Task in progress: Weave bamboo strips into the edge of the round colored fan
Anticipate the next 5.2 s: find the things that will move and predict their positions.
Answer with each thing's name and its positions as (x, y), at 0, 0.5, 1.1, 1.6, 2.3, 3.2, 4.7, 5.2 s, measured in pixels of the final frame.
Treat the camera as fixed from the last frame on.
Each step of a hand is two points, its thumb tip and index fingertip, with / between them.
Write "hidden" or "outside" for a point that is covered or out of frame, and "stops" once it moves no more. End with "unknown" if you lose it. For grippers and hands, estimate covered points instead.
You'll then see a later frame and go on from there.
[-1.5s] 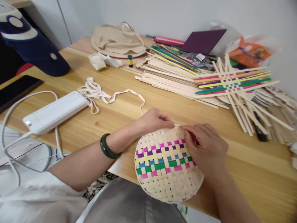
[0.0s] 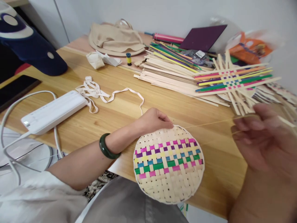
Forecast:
round woven bamboo fan with colored stripes: (169, 164) (168, 165) (172, 174) (171, 172) (171, 173) (169, 174) (170, 164) (172, 166)
needle with thin yellow thread: (218, 122) (258, 112) (229, 122) (210, 129) hidden (216, 125) hidden hidden
left hand: (173, 127)/(172, 129) (174, 128)/(173, 130) (183, 137)/(181, 138) (181, 134)/(177, 135) (180, 133)/(177, 134) (179, 134)/(178, 137) (178, 117)/(178, 122) (176, 121)/(176, 127)
right hand: (256, 116)/(249, 109) (258, 114)/(259, 103) (183, 132)/(184, 136) (236, 114)/(242, 115) (187, 132)/(180, 135) (223, 123)/(217, 126) (187, 136)/(182, 141) (186, 134)/(181, 138)

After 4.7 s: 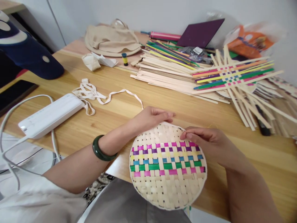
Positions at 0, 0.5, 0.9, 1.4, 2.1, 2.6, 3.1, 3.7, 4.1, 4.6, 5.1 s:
left hand: (174, 116)/(175, 122) (173, 121)/(174, 127) (171, 119)/(172, 123) (169, 118)/(170, 120) (175, 120)/(177, 124) (176, 125)/(175, 130) (175, 126)/(175, 128) (173, 124)/(172, 132) (174, 117)/(175, 123) (175, 123)/(172, 126) (173, 126)/(172, 127)

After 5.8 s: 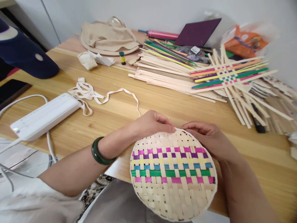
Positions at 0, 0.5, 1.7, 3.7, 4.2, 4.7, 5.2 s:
round woven bamboo fan with colored stripes: (174, 173) (174, 174) (180, 177) (166, 166) stops
needle with thin yellow thread: hidden hidden hidden (214, 116) (177, 126) stops
left hand: (177, 130)/(174, 132) (177, 131)/(175, 133) (178, 133)/(177, 134) (170, 128)/(169, 129) stops
right hand: (184, 130)/(181, 132) (183, 132)/(179, 132) (183, 134)/(182, 135) (210, 123)/(205, 117) (186, 131)/(181, 128) stops

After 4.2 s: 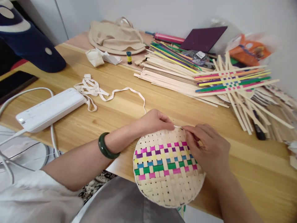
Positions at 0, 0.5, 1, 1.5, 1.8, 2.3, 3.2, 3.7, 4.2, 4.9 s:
round woven bamboo fan with colored stripes: (168, 167) (167, 168) (167, 167) (165, 170) (164, 172) (165, 170) (173, 179) (171, 173) (174, 175) (178, 178)
needle with thin yellow thread: (181, 128) (179, 129) (181, 129) (177, 131) hidden hidden hidden (236, 136) (221, 132) (202, 127)
left hand: (175, 129)/(173, 130) (174, 130)/(173, 132) (174, 130)/(173, 132) (172, 131)/(171, 133) (172, 132)/(170, 134) (173, 130)/(172, 133) (185, 139)/(183, 140) (180, 133)/(177, 135) (181, 133)/(178, 134) (183, 134)/(181, 135)
right hand: (189, 133)/(185, 129) (187, 133)/(183, 131) (188, 133)/(184, 131) (187, 134)/(181, 133) (184, 136)/(178, 136) (183, 134)/(180, 137) (188, 131)/(189, 134) outside (188, 128)/(182, 127) (204, 126)/(200, 130)

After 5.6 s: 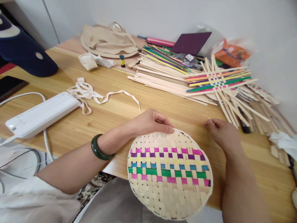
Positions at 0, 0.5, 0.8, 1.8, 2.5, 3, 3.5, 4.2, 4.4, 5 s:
round woven bamboo fan with colored stripes: (170, 173) (167, 172) (166, 169) (167, 168) (170, 166) (170, 162) (168, 166) (169, 165) (169, 165) (168, 161)
needle with thin yellow thread: (207, 120) (196, 122) (182, 124) hidden hidden hidden hidden hidden hidden hidden
left hand: (174, 132)/(173, 132) (174, 133)/(172, 134) (172, 131)/(171, 132) (172, 128)/(171, 130) (170, 124)/(172, 124) (171, 118)/(173, 120) (169, 125)/(170, 124) (173, 126)/(170, 129) (172, 127)/(170, 128) (171, 125)/(169, 128)
right hand: (208, 122)/(205, 125) (200, 118)/(198, 118) (193, 126)/(189, 128) (183, 137)/(179, 137) (180, 133)/(178, 133) (182, 131)/(180, 131) (180, 135)/(178, 134) (180, 133)/(177, 133) (180, 132)/(177, 133) (181, 130)/(179, 130)

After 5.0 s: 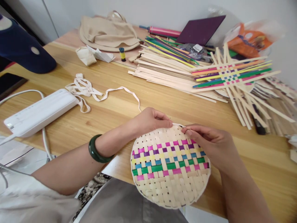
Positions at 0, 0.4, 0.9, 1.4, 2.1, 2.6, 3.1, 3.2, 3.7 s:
round woven bamboo fan with colored stripes: (170, 165) (173, 169) (174, 177) (175, 178) (180, 181) (176, 177) (174, 169) (173, 167) (169, 166)
left hand: (174, 125)/(172, 128) (176, 127)/(173, 130) (178, 133)/(177, 135) (179, 133)/(178, 135) (180, 135)/(179, 136) (178, 132)/(175, 134) (177, 127)/(174, 129) (176, 126)/(174, 128) (174, 126)/(172, 128)
right hand: (186, 132)/(183, 131) (198, 123)/(194, 120) (186, 136)/(181, 137) (187, 138)/(180, 136) (184, 134)/(183, 136) (194, 128)/(189, 132) (192, 132)/(191, 139) (197, 129)/(194, 132) (190, 126)/(185, 122)

